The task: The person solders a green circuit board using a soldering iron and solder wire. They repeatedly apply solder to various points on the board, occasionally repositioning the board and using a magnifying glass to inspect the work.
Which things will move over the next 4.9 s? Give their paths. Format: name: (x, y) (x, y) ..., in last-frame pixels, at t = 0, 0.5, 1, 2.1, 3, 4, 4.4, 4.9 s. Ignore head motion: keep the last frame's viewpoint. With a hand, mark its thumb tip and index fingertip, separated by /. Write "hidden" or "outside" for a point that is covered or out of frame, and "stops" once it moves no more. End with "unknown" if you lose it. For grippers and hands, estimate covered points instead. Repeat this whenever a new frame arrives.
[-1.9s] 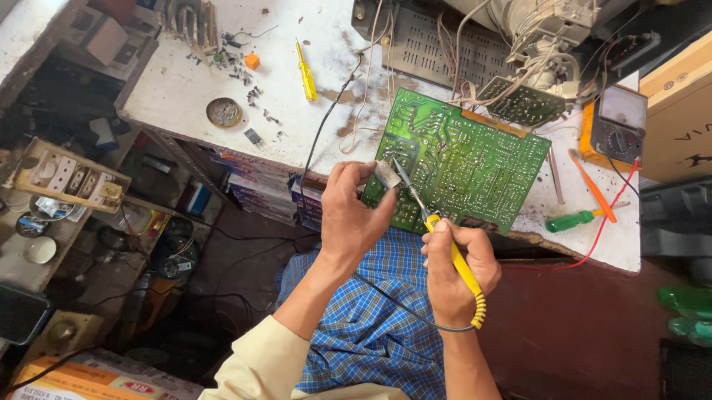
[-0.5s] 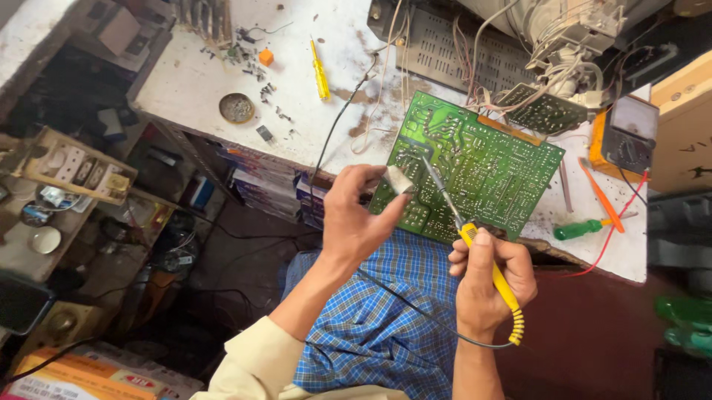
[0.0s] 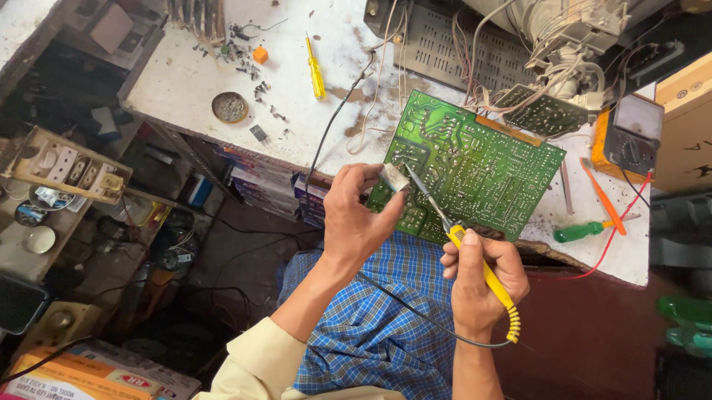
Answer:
yellow soldering iron: (457, 236) (479, 275) (546, 373) outside (513, 145) outside (686, 285) (652, 269)
small spool of solder wire: (395, 178) (409, 211) (454, 295) (545, 351) (413, 123) (590, 222) (598, 217) (589, 213)
left hand: (399, 190)/(382, 165) (417, 232)/(393, 199) (464, 317)/(436, 275) (558, 381)/(502, 338) (418, 134)/(401, 109) (595, 239)/(575, 211) (603, 232)/(583, 206) (595, 229)/(575, 203)
right hand: (472, 236)/(468, 244) (501, 280)/(493, 288) (581, 374)/(570, 387) outside (516, 137)/(510, 152) outside (711, 284)/(699, 293) (675, 269)/(663, 276)

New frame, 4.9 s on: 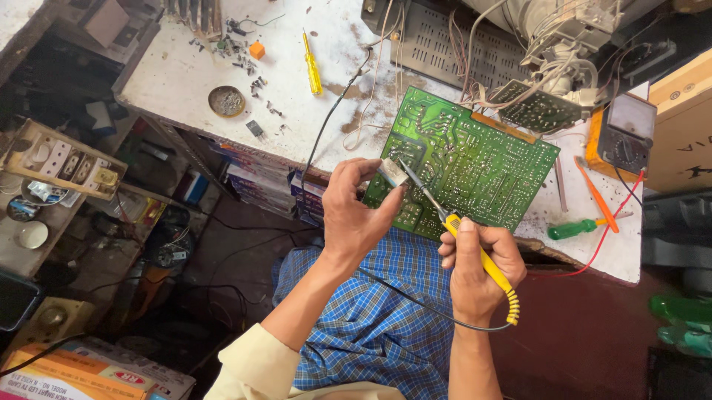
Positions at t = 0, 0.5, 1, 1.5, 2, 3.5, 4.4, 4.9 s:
yellow soldering iron: (454, 226) (460, 221) (457, 228) (452, 230) (442, 215) (428, 201) (419, 201) (416, 198)
small spool of solder wire: (393, 172) (396, 175) (394, 180) (391, 180) (385, 164) (371, 150) (364, 149) (360, 145)
left hand: (400, 188)/(379, 163) (402, 190)/(381, 165) (400, 195)/(379, 170) (398, 195)/(377, 170) (392, 180)/(371, 155) (378, 166)/(357, 141) (371, 162)/(351, 138) (366, 159)/(346, 137)
right hand: (471, 224)/(464, 232) (470, 218)/(467, 226) (469, 225)/(466, 235) (466, 229)/(460, 238) (454, 215)/(450, 221) (439, 199)/(435, 207) (431, 201)/(428, 207) (426, 196)/(423, 205)

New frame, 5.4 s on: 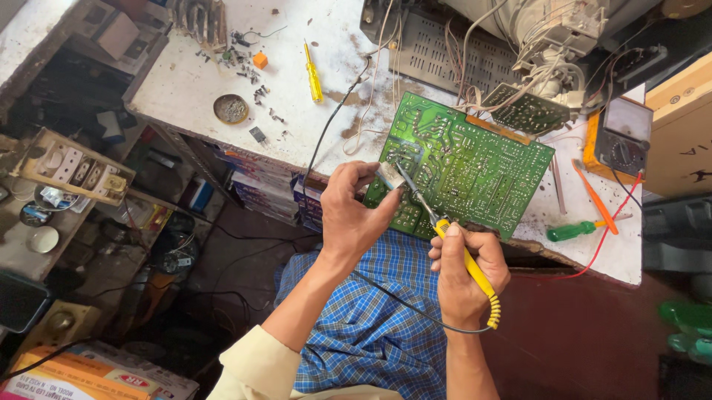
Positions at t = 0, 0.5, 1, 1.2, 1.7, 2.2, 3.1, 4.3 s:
yellow soldering iron: (443, 229) (440, 231) (446, 257) (459, 288) (469, 278) (482, 277) (474, 278) (433, 228)
small spool of solder wire: (390, 176) (387, 177) (378, 182) (346, 215) (240, 265) (325, 182) (349, 186) (358, 179)
left hand: (396, 189)/(377, 166) (391, 191)/(372, 167) (382, 201)/(366, 171) (341, 234)/(330, 209) (250, 270)/(232, 262) (331, 194)/(314, 172) (352, 202)/(338, 175) (363, 194)/(349, 169)
right hand: (454, 229)/(450, 236) (451, 232)/(447, 237) (458, 259)/(457, 260) (474, 293)/(472, 292) (484, 285)/(483, 285) (497, 282)/(493, 282) (487, 282)/(486, 282) (442, 228)/(441, 228)

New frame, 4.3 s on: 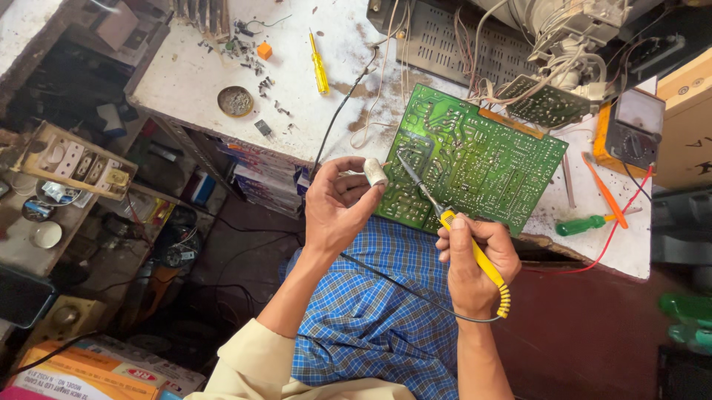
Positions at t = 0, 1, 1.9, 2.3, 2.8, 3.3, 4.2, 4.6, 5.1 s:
yellow soldering iron: (451, 222) hidden (487, 246) (450, 226) (447, 226) (450, 230) (545, 313) (496, 272) (443, 238)
small spool of solder wire: (375, 172) (373, 173) (350, 185) (345, 186) (338, 178) (309, 113) (256, 103) stops
large green circuit board: (473, 162) (473, 162) (473, 162) (473, 162) (473, 162) (473, 162) (438, 169) (466, 166) (477, 166)
left hand: (380, 187)/(365, 161) (377, 189)/(363, 163) (351, 197)/(337, 172) (347, 199)/(331, 174) (344, 190)/(324, 166) (312, 123)/(295, 100) (343, 160)/(356, 146) (360, 170)/(379, 116) (378, 172)/(398, 129)

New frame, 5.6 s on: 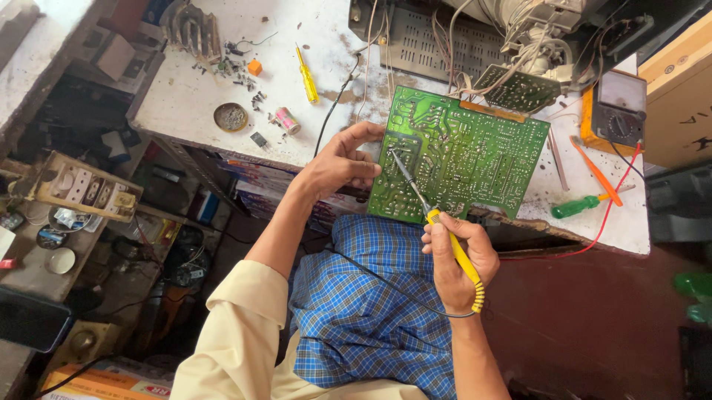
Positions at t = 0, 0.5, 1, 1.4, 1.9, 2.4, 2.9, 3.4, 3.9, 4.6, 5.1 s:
yellow soldering iron: (435, 220) (445, 227) (540, 275) (514, 274) (426, 229) (426, 229) (429, 229) (462, 246) (544, 281) (427, 230) (427, 228)
large green circuit board: (458, 154) (454, 156) (428, 158) (434, 158) (451, 155) (451, 156) (452, 156) (450, 158) (426, 161) (453, 154) (453, 156)
left hand: (378, 172)/(389, 137) (373, 172)/(383, 136) (345, 174)/(356, 136) (351, 175)/(361, 137) (368, 175)/(379, 137) (367, 176)/(380, 137) (366, 177)/(379, 138) (365, 177)/(377, 138) (344, 175)/(355, 137) (366, 174)/(378, 135) (367, 176)/(379, 137)
right hand: (438, 227)/(441, 216) (452, 235)/(454, 227) (557, 279)/(546, 271) (533, 279)/(523, 275) (427, 238)/(433, 226) (428, 238)/(435, 226) (433, 236)/(436, 227) (477, 251)/(476, 249) (563, 285)/(549, 278) (431, 239)/(436, 229) (431, 240)/(436, 228)

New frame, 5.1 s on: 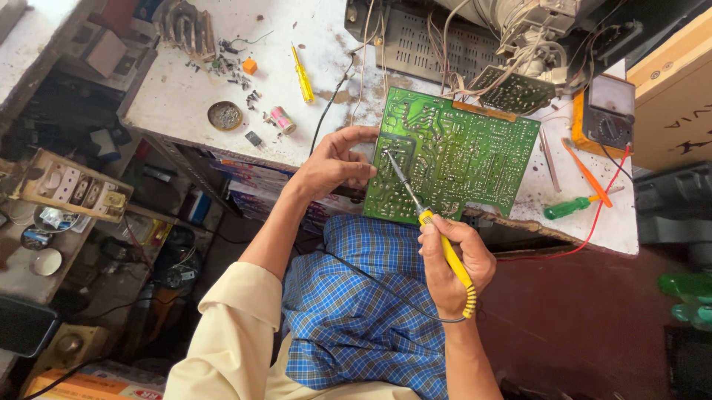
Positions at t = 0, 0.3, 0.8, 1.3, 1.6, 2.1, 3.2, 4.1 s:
yellow soldering iron: (427, 219) (425, 220) (461, 235) (546, 270) (460, 224) (445, 220) (455, 213) (437, 227)
left hand: (372, 173)/(384, 137) (371, 173)/(382, 137) (368, 173)/(379, 137) (365, 168)/(375, 135) (368, 168)/(378, 133) (369, 169)/(379, 135) (373, 160)/(380, 122) (370, 168)/(379, 131)
right hand: (431, 229)/(435, 219) (426, 229)/(431, 219) (479, 241)/(478, 242) (561, 271)/(548, 266) (476, 221)/(472, 227) (460, 220)/(457, 226) (469, 201)/(458, 217) (432, 239)/(441, 231)

